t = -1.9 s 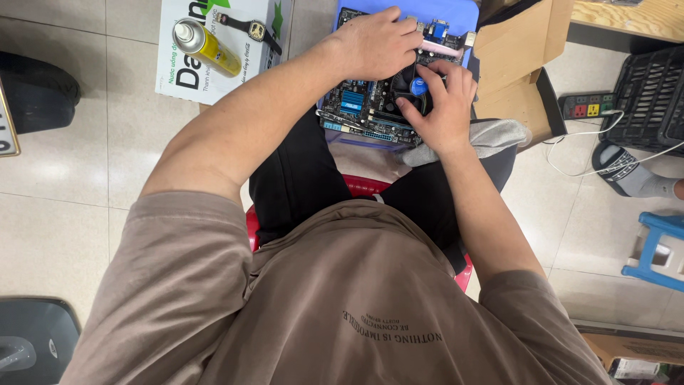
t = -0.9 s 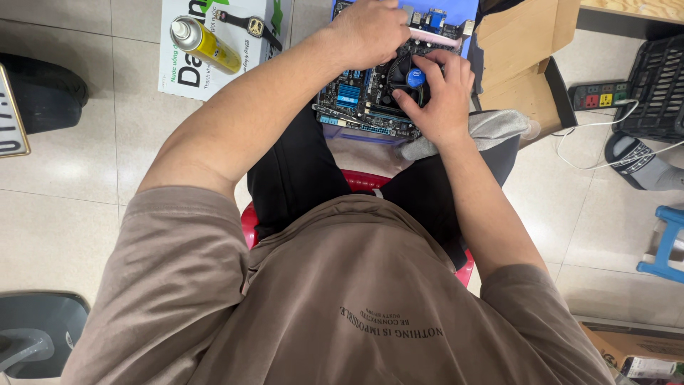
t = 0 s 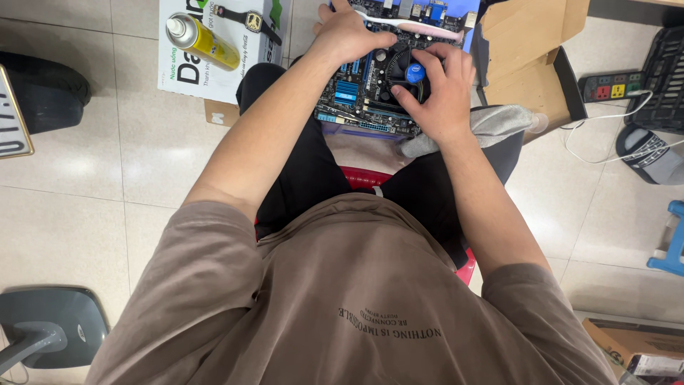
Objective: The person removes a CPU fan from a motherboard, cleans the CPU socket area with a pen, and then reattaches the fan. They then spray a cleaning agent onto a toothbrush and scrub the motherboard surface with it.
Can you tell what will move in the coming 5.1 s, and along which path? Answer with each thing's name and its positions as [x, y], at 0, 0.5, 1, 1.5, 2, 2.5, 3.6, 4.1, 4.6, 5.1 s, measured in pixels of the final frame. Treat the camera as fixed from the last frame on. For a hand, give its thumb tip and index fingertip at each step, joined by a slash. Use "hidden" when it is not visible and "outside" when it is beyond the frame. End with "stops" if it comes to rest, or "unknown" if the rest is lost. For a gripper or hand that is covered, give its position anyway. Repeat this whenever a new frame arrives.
pink and white toothbrush: [408, 25] [408, 25] [408, 25] [406, 27] [388, 25] [391, 25] [395, 25] [416, 25] stops
left hand: [394, 38]/outside [396, 42]/outside [372, 5]/outside outside/[329, 8] [334, 3]/[329, 20] [334, 7]/[341, 14] [335, 2]/[345, 5] [336, 11]/[353, 13] [345, 47]/[362, 50] [347, 50]/[365, 56]
right hand: [395, 85]/[415, 52] [394, 84]/[413, 51] [393, 83]/[418, 48] [421, 52]/[424, 42] [394, 50]/[406, 38] [395, 49]/[410, 38] [392, 47]/[411, 45] [419, 99]/[453, 64] [404, 106]/[449, 60] [399, 105]/[448, 59]

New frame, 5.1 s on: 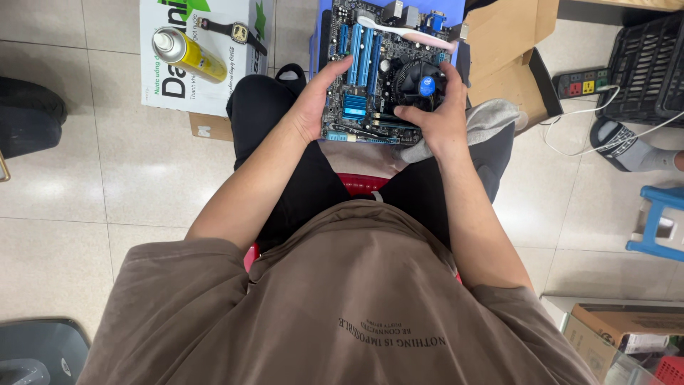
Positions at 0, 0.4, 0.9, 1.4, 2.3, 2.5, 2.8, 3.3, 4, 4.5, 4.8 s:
motherboard with CPU fan: [391, 75] [392, 72] [393, 72] [389, 69] [388, 70] [394, 74] [401, 80] [399, 80] [398, 80] [403, 86] [401, 85]
left hand: [349, 58]/[363, 62] [355, 57]/[368, 61] [357, 62]/[365, 62] [349, 57]/[360, 62] [344, 58]/[353, 60] [349, 65]/[358, 71] [342, 74]/[354, 77] [354, 76]/[357, 84] [342, 55]/[359, 58] [353, 64]/[352, 66] [348, 55]/[371, 59]
right hand: [398, 109]/[443, 62] [401, 108]/[442, 62] [450, 99]/[467, 73] [446, 107]/[462, 73] [436, 110]/[455, 73] [470, 96]/[469, 68] [463, 80]/[457, 80] [463, 77]/[452, 74] [465, 73]/[464, 65] [421, 70]/[472, 48] [419, 70]/[482, 46]

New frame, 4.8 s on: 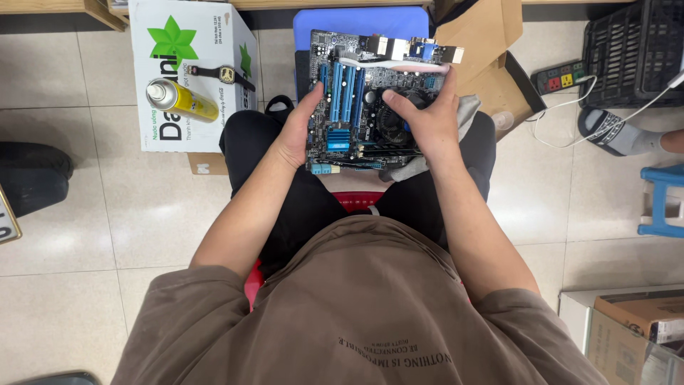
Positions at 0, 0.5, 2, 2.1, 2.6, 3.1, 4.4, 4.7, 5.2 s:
motherboard with CPU fan: [377, 106] [359, 93] [360, 102] stops
thin black tweezers and pen tool: [348, 163] [348, 163] [349, 173] [347, 173] [375, 173] [316, 167] [397, 194] stops
grey cloth: [464, 112] [464, 112] [464, 112] [464, 112] [464, 112] [432, 146] [438, 233] stops
thin CPU fan cable: hidden hidden hidden hidden hidden [431, 123] [444, 106] [451, 116] [436, 115]
left hand: [321, 86]/[345, 86] [302, 69]/[291, 86] [321, 91]/[292, 75] [321, 90]/[292, 75] [372, 160]/[374, 151] [307, 135]/[325, 146] [395, 190]/[393, 187] [399, 196]/[396, 187] [397, 191]/[394, 185]
right hand: [389, 91]/[446, 61] [410, 65]/[431, 53] [333, 177]/[339, 182] [332, 178]/[335, 184] [349, 187]/[356, 185] [448, 139]/[462, 132] [454, 113]/[453, 113] [463, 128]/[461, 123] [437, 127]/[443, 125]

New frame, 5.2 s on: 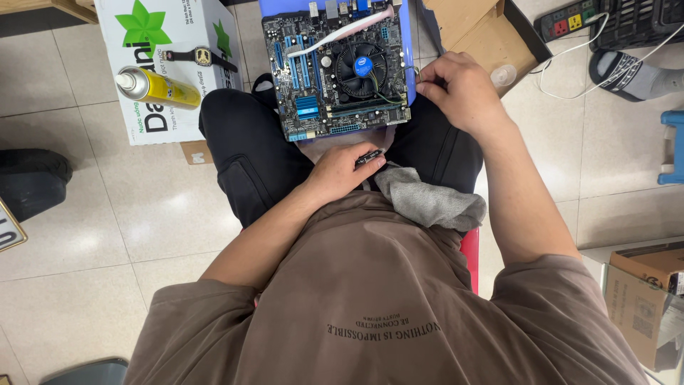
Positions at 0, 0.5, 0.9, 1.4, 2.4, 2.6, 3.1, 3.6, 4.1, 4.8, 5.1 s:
thin black tweezers and pen tool: [368, 157] [363, 149] [372, 116] [384, 76] [333, 123] [335, 122] [331, 120] [329, 116] stops
thin CPU fan cable: [418, 73] [420, 66] [416, 55] [404, 63] [409, 78] [411, 80] [409, 73] [410, 85] stops
left hand: [382, 160]/[380, 155] [377, 147]/[378, 141] [386, 101]/[382, 90] [390, 79]/[381, 73] [348, 119]/[344, 116] [350, 118]/[345, 114] [348, 116]/[346, 120] [344, 112]/[344, 112] stops
right hand: [420, 87]/[426, 83] [424, 78]/[424, 41] [424, 63]/[427, 57] [412, 78]/[409, 75] [417, 81]/[414, 78] [415, 87]/[414, 78] [415, 80]/[418, 74] [415, 85]/[422, 86] [408, 80]/[420, 80] stops

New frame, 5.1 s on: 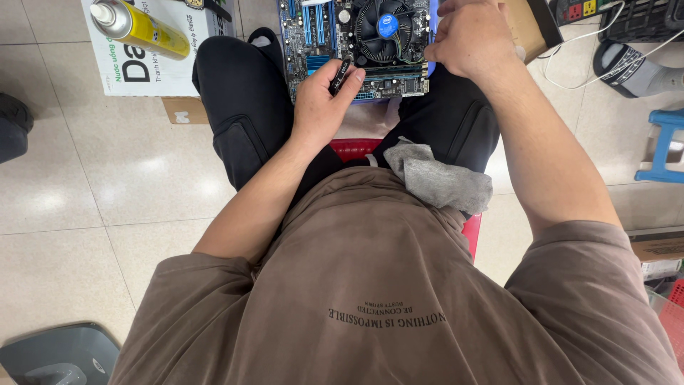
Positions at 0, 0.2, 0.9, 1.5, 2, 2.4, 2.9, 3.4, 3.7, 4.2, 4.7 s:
thin black tweezers and pen tool: [340, 77] [339, 78] [339, 77] [339, 75] [313, 61] [303, 52] [317, 55] [319, 54] [318, 55] [319, 53] hidden
left hand: [361, 72]/[359, 77] [360, 72]/[358, 77] [361, 73]/[358, 80] [361, 70]/[350, 88] [335, 51]/[336, 64] [324, 47]/[322, 47] [335, 61]/[326, 56] [336, 61]/[329, 60] [337, 61]/[329, 60] [337, 62]/[330, 60] [353, 83]/[360, 68]
right hand: [426, 51]/[437, 51] [425, 51]/[436, 49] [425, 52]/[436, 50] [426, 52]/[434, 50] [433, 56]/[437, 54] [431, 57]/[436, 56] [429, 56]/[433, 60] [433, 55]/[432, 57] [431, 56]/[430, 60] [430, 58]/[430, 64] [406, 86]/[415, 62]

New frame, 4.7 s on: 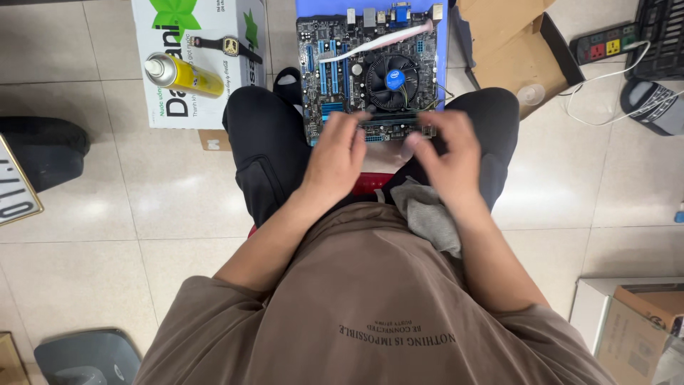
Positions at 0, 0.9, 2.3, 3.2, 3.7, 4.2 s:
pink and white toothbrush: [376, 43] [376, 43] [376, 43] [375, 49] [418, 76] [391, 160]
yellow spray can: [186, 76] [186, 76] [186, 76] [176, 74] [198, 136] [337, 145]
left hand: [361, 131]/[369, 117] [320, 76]/[319, 73] [228, 47]/[227, 62] [184, 65]/[143, 66] [229, 130]/[140, 90] [369, 138]/[340, 91]
right hand: [410, 134]/[419, 113] [412, 130]/[402, 134] [400, 140]/[394, 140] [394, 46]/[389, 38] [420, 94]/[413, 90] [394, 171]/[367, 179]

